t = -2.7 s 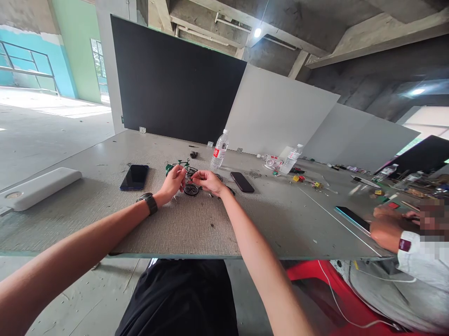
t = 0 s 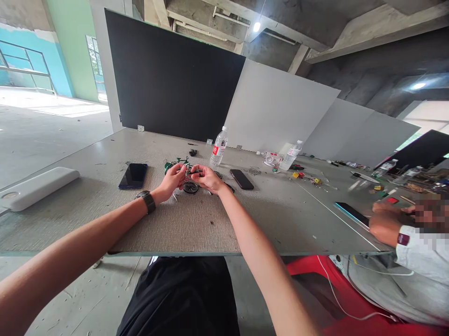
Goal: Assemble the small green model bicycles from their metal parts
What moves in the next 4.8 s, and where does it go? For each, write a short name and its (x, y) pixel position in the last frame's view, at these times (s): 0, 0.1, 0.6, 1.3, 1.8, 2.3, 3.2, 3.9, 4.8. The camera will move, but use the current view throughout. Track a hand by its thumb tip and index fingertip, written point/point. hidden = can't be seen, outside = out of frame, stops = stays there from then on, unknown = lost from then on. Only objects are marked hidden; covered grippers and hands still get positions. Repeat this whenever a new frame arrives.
green model bicycle: (178, 165) (178, 165) (178, 165) (178, 165) (178, 165) (180, 169) (190, 173) stops
left hand: (191, 165)/(185, 173) (191, 165)/(184, 173) (192, 166)/(186, 173) (194, 170)/(190, 176) (187, 167)/(183, 168) (176, 167)/(172, 169) (187, 171)/(186, 170) stops
right hand: (190, 177)/(192, 172) (189, 177)/(192, 172) (189, 179)/(192, 173) (189, 174)/(191, 171) (193, 168)/(191, 168) (199, 163)/(199, 165) (206, 164)/(203, 161) (204, 166)/(200, 162) (205, 167)/(199, 162)

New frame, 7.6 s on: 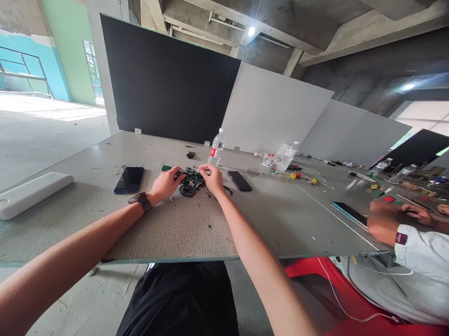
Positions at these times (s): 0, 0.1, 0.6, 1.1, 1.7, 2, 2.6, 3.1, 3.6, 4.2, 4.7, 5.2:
green model bicycle: (187, 176) (188, 177) (188, 176) (188, 176) (186, 174) (183, 171) (183, 177) (180, 179) (176, 177) (167, 172) stops
black spoked model wheel: (187, 190) (187, 190) (187, 190) (187, 190) (187, 190) (187, 190) (187, 190) (187, 190) (187, 190) (187, 190) (189, 186) (193, 175)
left hand: (184, 175)/(182, 172) (184, 175)/(182, 172) (186, 176)/(185, 173) (187, 177)/(186, 173) (182, 169)/(180, 172) (178, 164)/(175, 169) (185, 170)/(185, 174) (187, 172)/(185, 177) (185, 171)/(184, 175) (172, 164)/(170, 169) (174, 165)/(171, 171) (176, 165)/(174, 170)
right hand: (200, 168)/(198, 169) (202, 165)/(199, 168) (201, 164)/(200, 169) (200, 166)/(202, 167) (205, 160)/(202, 167) (196, 166)/(198, 173) (196, 166)/(195, 167) (191, 166)/(190, 166) (199, 161)/(199, 159) (190, 178)/(191, 179) (186, 191)/(190, 179) (188, 177)/(193, 175)

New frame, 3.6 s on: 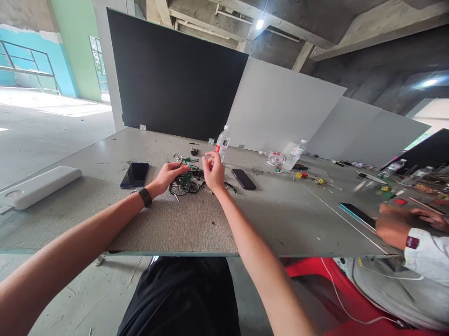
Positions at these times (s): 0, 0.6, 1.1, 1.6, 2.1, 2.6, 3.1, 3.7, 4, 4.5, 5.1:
green model bicycle: (181, 174) (172, 168) (173, 170) (175, 171) (179, 173) (180, 178) (180, 179) (180, 176) (180, 177) (179, 174) (178, 173)
black spoked model wheel: (192, 187) (192, 187) (193, 183) (198, 172) (203, 163) (197, 167) (194, 169) (192, 164) (192, 162) (189, 159) (188, 159)
left hand: (190, 168)/(188, 171) (177, 160)/(175, 165) (179, 162)/(176, 167) (181, 162)/(179, 166) (186, 166)/(182, 169) (188, 168)/(179, 176) (192, 172)/(186, 176) (188, 168)/(182, 171) (188, 168)/(182, 172) (186, 165)/(182, 169) (185, 164)/(181, 167)
right hand: (204, 158)/(204, 156) (194, 175)/(195, 176) (191, 187)/(194, 176) (192, 174)/(197, 172) (198, 161)/(201, 162) (195, 162)/(195, 165) (197, 161)/(193, 168) (191, 166)/(190, 166) (191, 166)/(191, 164) (197, 167)/(198, 168) (189, 185)/(187, 184)

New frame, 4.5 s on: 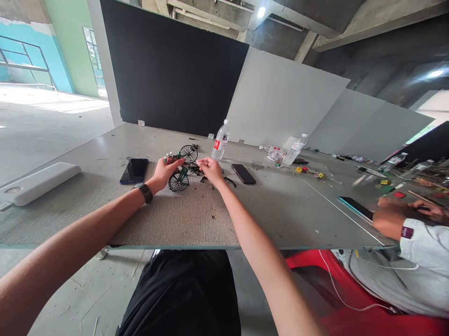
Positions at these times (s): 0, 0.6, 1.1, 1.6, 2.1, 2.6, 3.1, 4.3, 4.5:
green model bicycle: (178, 169) (177, 168) (178, 169) (179, 168) (179, 168) (178, 169) (171, 162) (168, 160) (164, 158)
black spoked model wheel: (188, 154) (187, 153) (187, 154) (188, 154) (188, 154) (189, 155) (178, 148) (181, 151) (177, 149)
left hand: (185, 160)/(181, 164) (184, 159)/(180, 163) (185, 159)/(181, 163) (185, 159)/(181, 164) (186, 160)/(182, 165) (185, 160)/(181, 165) (176, 153)/(172, 156) (175, 155)/(168, 161) (171, 153)/(165, 158)
right hand: (196, 162)/(198, 163) (189, 180)/(187, 179) (188, 181)/(186, 181) (205, 169)/(201, 170) (210, 174)/(208, 173) (205, 175)/(203, 175) (202, 173)/(199, 174) (191, 175)/(189, 175) (191, 175)/(189, 175)

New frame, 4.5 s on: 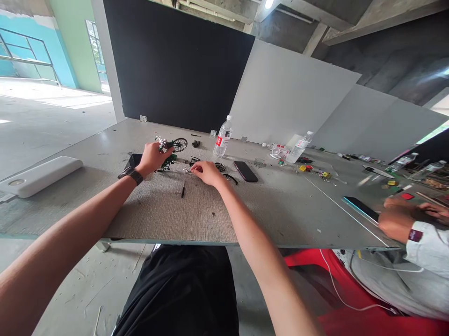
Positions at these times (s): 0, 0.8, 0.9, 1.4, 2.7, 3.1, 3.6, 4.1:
green model bicycle: (166, 154) (158, 150) stops
black spoked model wheel: (179, 145) (171, 141) stops
left hand: (173, 149)/(166, 154) (165, 145)/(159, 150) (163, 145)/(156, 151) (165, 146)/(158, 152) stops
right hand: (193, 171)/(191, 171) (212, 164)/(209, 165) (213, 164)/(209, 165) (221, 169)/(214, 166) (210, 170)/(209, 168) (205, 170)/(206, 167) (205, 170)/(204, 167) (209, 166)/(206, 170)

